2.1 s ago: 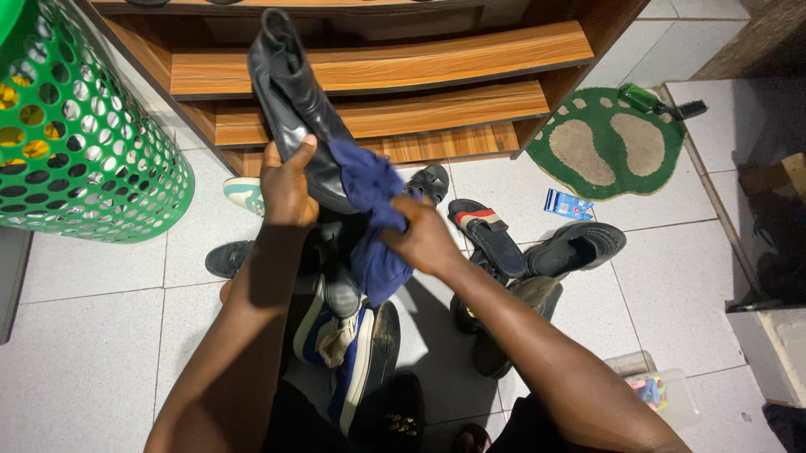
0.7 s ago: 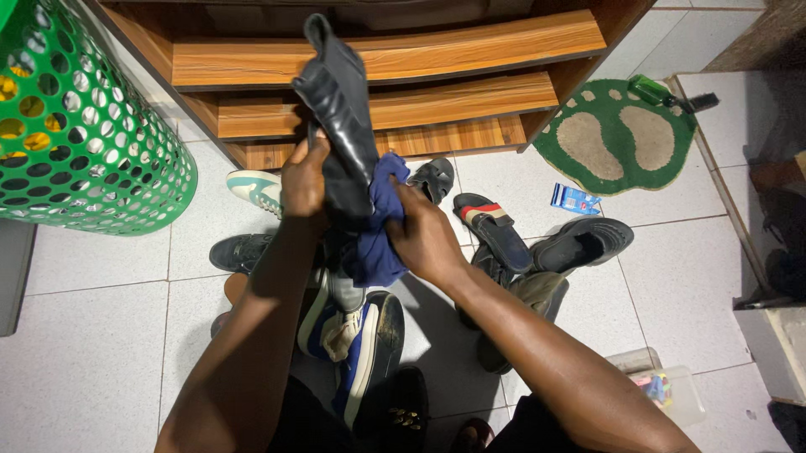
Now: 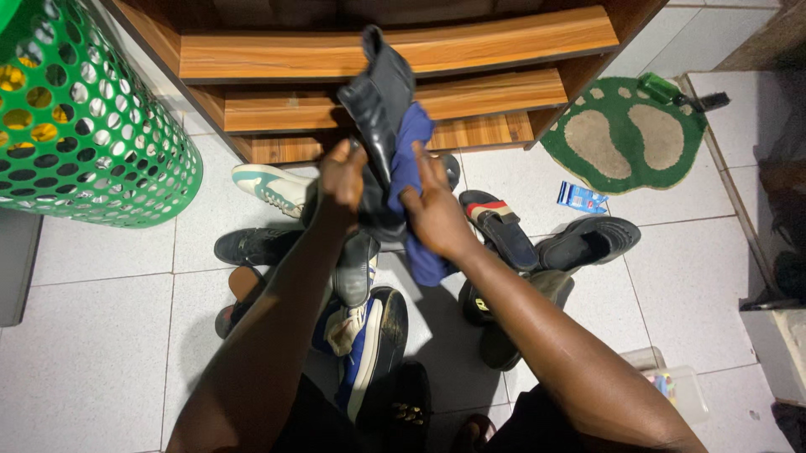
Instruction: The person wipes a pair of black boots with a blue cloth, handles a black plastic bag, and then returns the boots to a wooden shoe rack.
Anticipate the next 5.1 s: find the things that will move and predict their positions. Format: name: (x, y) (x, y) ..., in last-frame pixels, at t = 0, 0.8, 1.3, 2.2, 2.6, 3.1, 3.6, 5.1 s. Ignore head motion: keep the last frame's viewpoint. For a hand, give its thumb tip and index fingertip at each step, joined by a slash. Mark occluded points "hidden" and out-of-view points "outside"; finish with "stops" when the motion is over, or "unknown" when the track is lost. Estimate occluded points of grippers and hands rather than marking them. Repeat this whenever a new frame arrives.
black leather ankle boot: (378, 132) (401, 228) (389, 231) (404, 164) (331, 113) (349, 133) (413, 222) (382, 164)
blue cloth: (413, 182) (460, 197) (436, 136) (462, 182) (388, 178) (378, 226) (444, 130) (422, 289)
left hand: (367, 145)/(374, 143) (415, 214)/(402, 205) (398, 158)/(408, 152) (389, 156)/(405, 136) (336, 135)/(345, 120) (347, 141)/(367, 139) (414, 194)/(416, 157) (355, 134)/(361, 136)
right hand: (409, 187)/(428, 137) (461, 201)/(441, 170) (429, 186)/(414, 137) (450, 150)/(453, 128) (390, 238)/(389, 192) (413, 176)/(420, 146) (430, 151)/(429, 97) (417, 170)/(419, 153)

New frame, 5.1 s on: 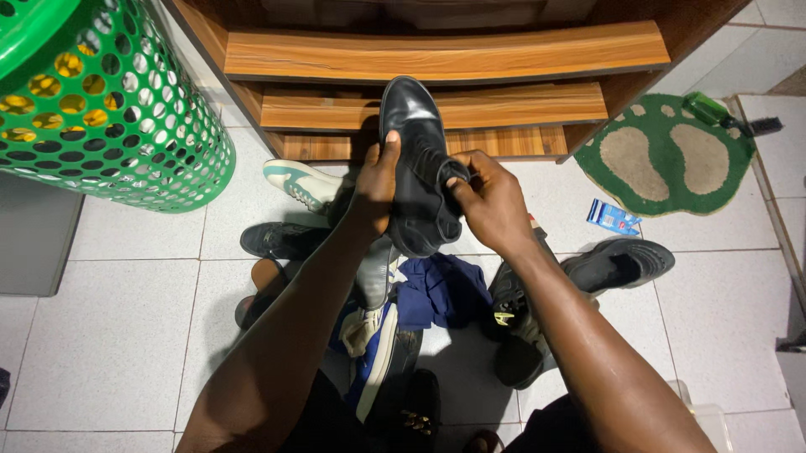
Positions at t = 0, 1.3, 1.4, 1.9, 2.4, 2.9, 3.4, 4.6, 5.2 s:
black leather ankle boot: (417, 170) (411, 141) (392, 152) outside outside outside outside outside outside
left hand: (393, 138)/(397, 139) (441, 198)/(439, 178) (450, 201)/(450, 181) (538, 80)/(569, 18) outside outside outside outside outside
right hand: (453, 180)/(456, 162) (456, 230)/(455, 208) (453, 231)/(457, 224) (490, 114)/(497, 121) outside outside outside outside outside

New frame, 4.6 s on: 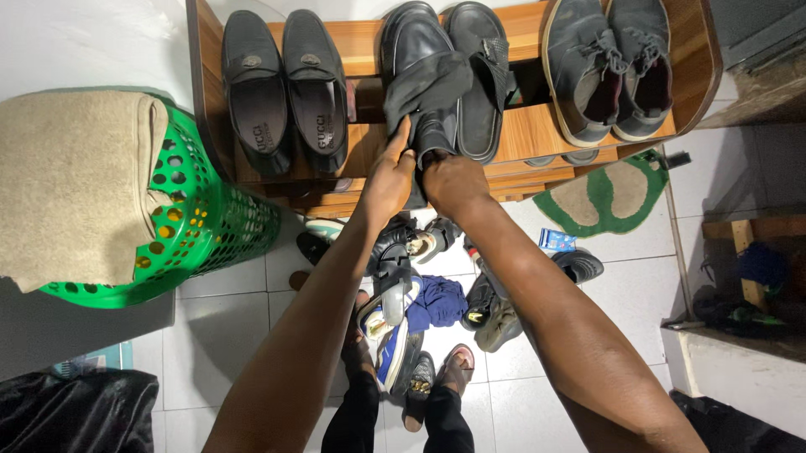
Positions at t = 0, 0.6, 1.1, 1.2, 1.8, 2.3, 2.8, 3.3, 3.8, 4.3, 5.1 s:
black sock: (428, 83) (428, 83) (482, 201) (512, 242) (522, 290) (520, 382) outside (515, 449) (535, 448) outside outside
black sock: hidden (467, 144) (536, 198) (547, 199) (580, 287) (601, 403) (529, 411) outside outside outside (644, 431)
left hand: (411, 154)/(405, 118) (413, 153)/(390, 123) (470, 211)/(443, 114) (490, 257)/(488, 149) (512, 251)/(514, 219) (509, 317)/(490, 280) outside (518, 390)/(513, 346) (540, 405)/(515, 342) (546, 425)/(537, 389) (545, 378)/(539, 365)
right hand: (440, 186)/(441, 183) (484, 160)/(496, 135) (565, 161)/(552, 143) (579, 160)/(542, 157) (561, 305)/(561, 249) (635, 396)/(648, 344) (560, 361)/(526, 366) (538, 437)/(538, 416) (585, 444)/(599, 391) outside/(580, 421) (685, 396)/(689, 374)

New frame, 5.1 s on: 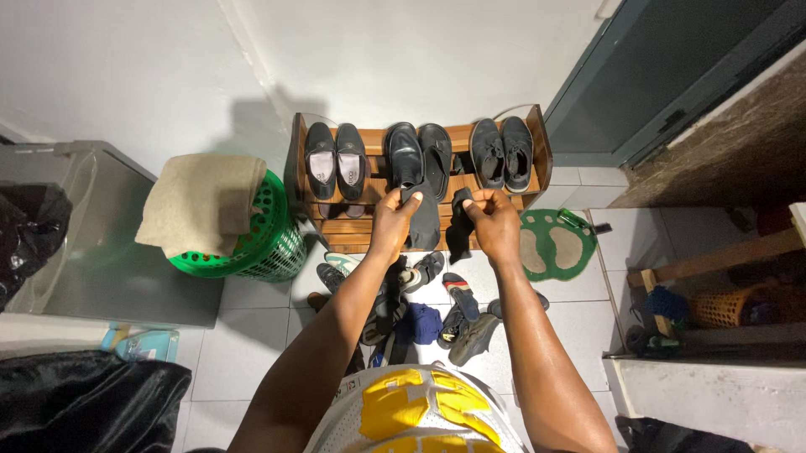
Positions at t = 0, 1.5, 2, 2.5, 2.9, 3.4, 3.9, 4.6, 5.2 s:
black sock: (423, 216) (419, 189) (439, 198) (447, 214) (454, 211) (445, 216) (426, 187) (424, 163) (426, 162)
black sock: (460, 224) (465, 240) (463, 207) (465, 236) (466, 238) (450, 222) (430, 191) (426, 165) (427, 165)
left hand: (420, 196)/(422, 200) (409, 169)/(417, 169) (437, 179)/(441, 174) (446, 174)/(456, 171) (458, 198)/(464, 176) (448, 193)/(449, 182) (417, 180)/(418, 172) (418, 163)/(420, 159) (422, 153)/(426, 147)
right hand: (467, 203)/(471, 199) (475, 217)/(470, 202) (468, 198)/(473, 177) (464, 187)/(464, 176) (465, 189)/(473, 175) (476, 184)/(480, 177) (464, 199)/(467, 193) (454, 184)/(460, 178) (432, 159)/(437, 150)

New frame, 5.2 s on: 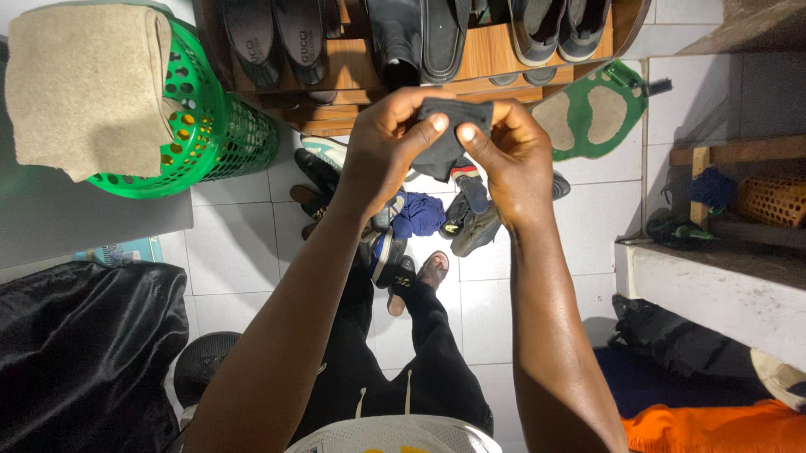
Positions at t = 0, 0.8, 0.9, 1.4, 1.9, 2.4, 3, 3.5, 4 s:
black sock: (448, 136) (493, 177) (497, 182) (491, 196) (441, 263) (447, 252) (447, 242) (424, 220) (411, 204)
black sock: (451, 141) (496, 184) (501, 189) (495, 203) (444, 270) (451, 259) (450, 248) (426, 225) (413, 208)
left hand: (443, 122)/(449, 101) (443, 208)/(441, 204) (436, 212)/(440, 205) (421, 208)/(428, 216) (417, 219)/(428, 217) (429, 238)/(429, 216) (428, 237)/(418, 187) (413, 214)/(415, 168) (401, 197)/(410, 185)
right hand: (460, 130)/(470, 109) (563, 149)/(571, 126) (570, 155)/(576, 136) (579, 140)/(577, 126) (478, 227)/(459, 213) (469, 233)/(479, 200) (466, 233)/(479, 196) (462, 188)/(428, 185) (420, 204)/(422, 188)

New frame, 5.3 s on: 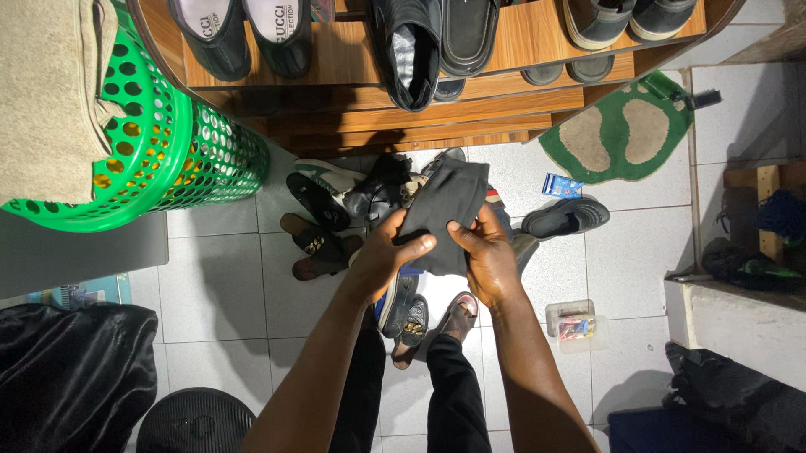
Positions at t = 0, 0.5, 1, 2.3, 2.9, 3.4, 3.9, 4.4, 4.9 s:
black sock: (443, 214) (440, 223) (431, 236) (422, 213) (432, 221) (436, 213) (435, 230) (440, 210) (430, 226)
black sock: (446, 219) (443, 228) (434, 241) (424, 218) (435, 226) (437, 221) (437, 234) (443, 215) (433, 231)
left hand: (431, 240)/(428, 219) (430, 241)/(430, 215) (418, 239)/(419, 211) (410, 225)/(415, 192) (408, 228)/(409, 198) (405, 223)/(405, 214) (400, 208)/(412, 200) (421, 217)/(420, 192) (401, 211)/(413, 191)
right hand: (451, 226)/(452, 199) (452, 224)/(448, 203) (449, 232)/(448, 222) (433, 234)/(433, 223) (445, 229)/(449, 196) (453, 225)/(453, 205) (459, 213)/(451, 195) (452, 215)/(456, 196) (461, 231)/(453, 216)

